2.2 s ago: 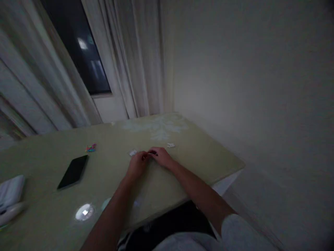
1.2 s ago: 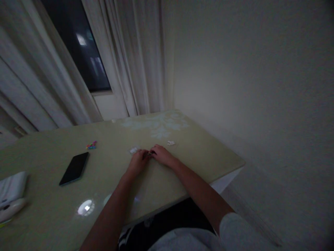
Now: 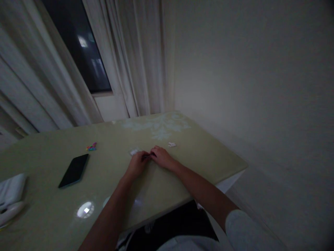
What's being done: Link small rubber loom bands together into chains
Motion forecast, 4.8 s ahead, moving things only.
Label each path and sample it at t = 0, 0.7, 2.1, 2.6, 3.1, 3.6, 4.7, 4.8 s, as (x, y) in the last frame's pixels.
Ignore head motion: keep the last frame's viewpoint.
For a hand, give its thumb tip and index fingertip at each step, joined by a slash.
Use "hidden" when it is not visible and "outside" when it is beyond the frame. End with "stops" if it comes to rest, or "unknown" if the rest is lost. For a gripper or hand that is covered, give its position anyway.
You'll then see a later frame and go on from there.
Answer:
left hand: (152, 157)/(150, 155) (150, 167)/(149, 156) (148, 164)/(151, 162) (142, 160)/(147, 160) (150, 192)/(150, 177) (147, 171)/(150, 161) (139, 163)/(143, 161) (139, 164)/(144, 162)
right hand: (147, 157)/(147, 153) (152, 166)/(149, 155) (152, 166)/(148, 163) (152, 156)/(148, 155) (158, 173)/(149, 154) (156, 176)/(150, 154) (156, 162)/(153, 160) (156, 160)/(153, 159)

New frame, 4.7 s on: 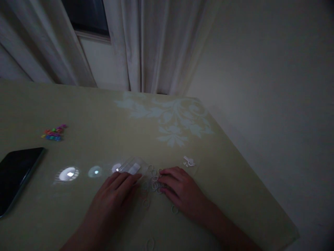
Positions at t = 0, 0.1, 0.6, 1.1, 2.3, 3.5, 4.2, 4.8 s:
pile of pastel loom bands: (151, 183) (152, 184) (155, 183) (155, 183) (157, 183) (156, 178) stops
bunch of pale pink loom bands: hidden hidden hidden hidden hidden (150, 192) (148, 195) (139, 189)
left hand: (133, 186)/(140, 179) (133, 187)/(142, 181) (135, 194)/(147, 192) (142, 193)/(145, 196) (137, 203)/(154, 202) (141, 200)/(150, 193) (142, 196)/(153, 192) (135, 190)/(140, 184)
right hand: (161, 190)/(156, 182) (161, 187)/(157, 182) (162, 186)/(154, 181) (165, 181)/(160, 180) (164, 181)/(162, 179) (156, 192)/(156, 192) (156, 192)/(155, 195) (144, 202)/(144, 200)

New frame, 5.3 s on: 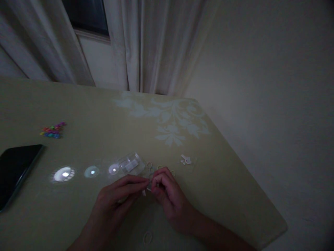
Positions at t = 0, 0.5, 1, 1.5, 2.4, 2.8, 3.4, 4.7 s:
bunch of pale pink loom bands: (145, 190) (138, 184) (141, 187) (146, 197) (136, 178) (138, 166) stops
left hand: (139, 189)/(151, 187) (133, 184)/(140, 180) (135, 185)/(142, 183) (142, 192)/(150, 194) (134, 178)/(139, 175) (135, 164)/(140, 166) (131, 181)/(146, 177) (130, 196)/(146, 192)
right hand: (154, 188)/(152, 193) (144, 235)/(147, 223) (147, 233)/(150, 225) (150, 192)/(151, 190) (136, 175)/(139, 174) (166, 166)/(164, 166) (163, 183)/(163, 182) (160, 192)/(160, 191)

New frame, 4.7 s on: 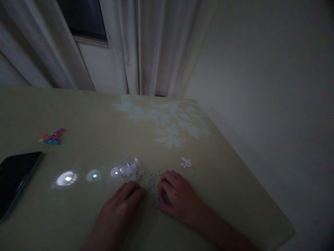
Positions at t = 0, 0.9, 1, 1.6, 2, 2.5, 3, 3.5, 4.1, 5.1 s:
bunch of light blue loom bands: hidden (142, 195) (143, 196) (149, 203) (151, 208) (133, 191) (138, 192) (142, 199) (143, 194) (146, 199)
left hand: (130, 202)/(146, 197) (142, 192)/(147, 197) (143, 194)/(148, 198) (147, 201)/(152, 203) (147, 205)/(151, 207) (130, 193)/(131, 192) (134, 191)/(138, 188) (138, 196)/(147, 195) (138, 194)/(142, 192) (141, 196)/(145, 196)
right hand: (160, 197)/(161, 196) (157, 197)/(154, 195) (157, 198)/(155, 196) (156, 201)/(157, 201) (157, 206)/(158, 202) (146, 198)/(143, 193) (149, 198)/(151, 193) (153, 199)/(154, 202) (157, 180)/(153, 178) (161, 184)/(159, 185)

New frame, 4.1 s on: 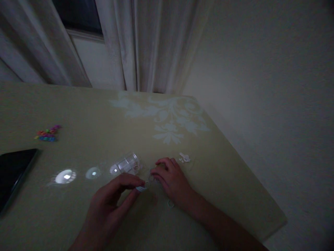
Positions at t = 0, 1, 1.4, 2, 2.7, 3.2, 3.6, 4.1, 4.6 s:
bunch of light blue loom bands: (141, 188) (144, 193) (149, 200) (138, 186) (143, 191) (146, 192) (148, 195) (152, 208) (149, 199)
left hand: (137, 188)/(141, 186) (139, 190)/(144, 190) (144, 197)/(152, 193) (134, 186)/(138, 183) (139, 190)/(145, 186) (140, 189)/(146, 188) (144, 193)/(150, 192) (147, 204)/(157, 204) (144, 197)/(151, 194)
right hand: (155, 175)/(152, 173) (160, 179)/(158, 180) (152, 201)/(154, 203) (146, 191)/(145, 190) (158, 209)/(161, 207) (173, 214)/(172, 211) (170, 215)/(168, 214) (157, 211)/(157, 206) (173, 186)/(172, 187)

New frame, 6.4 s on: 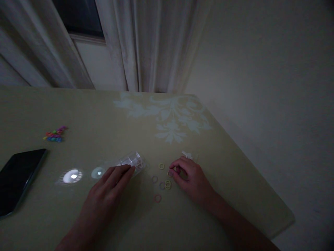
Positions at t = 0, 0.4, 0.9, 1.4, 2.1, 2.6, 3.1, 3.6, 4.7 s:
bunch of light blue loom bands: (139, 175) (135, 168) (132, 170) stops
bunch of lilac loom bands: hidden hidden hidden hidden (148, 185) (148, 187) (147, 189) (148, 190) (151, 194)
left hand: (121, 182)/(136, 169) (127, 182)/(141, 167) (141, 189)/(152, 190) (146, 188)/(153, 188) (143, 190)/(147, 187) (143, 186)/(149, 182) (141, 186)/(148, 185) (143, 186)/(150, 186) (148, 192)/(153, 195)
right hand: (172, 170)/(170, 171) (173, 176)/(172, 176) (169, 188)/(166, 188) (165, 192)/(163, 191) (159, 205)/(160, 199) (158, 199)/(160, 196) (160, 198)/(162, 194) (160, 182)/(160, 179) (169, 175)/(168, 173)

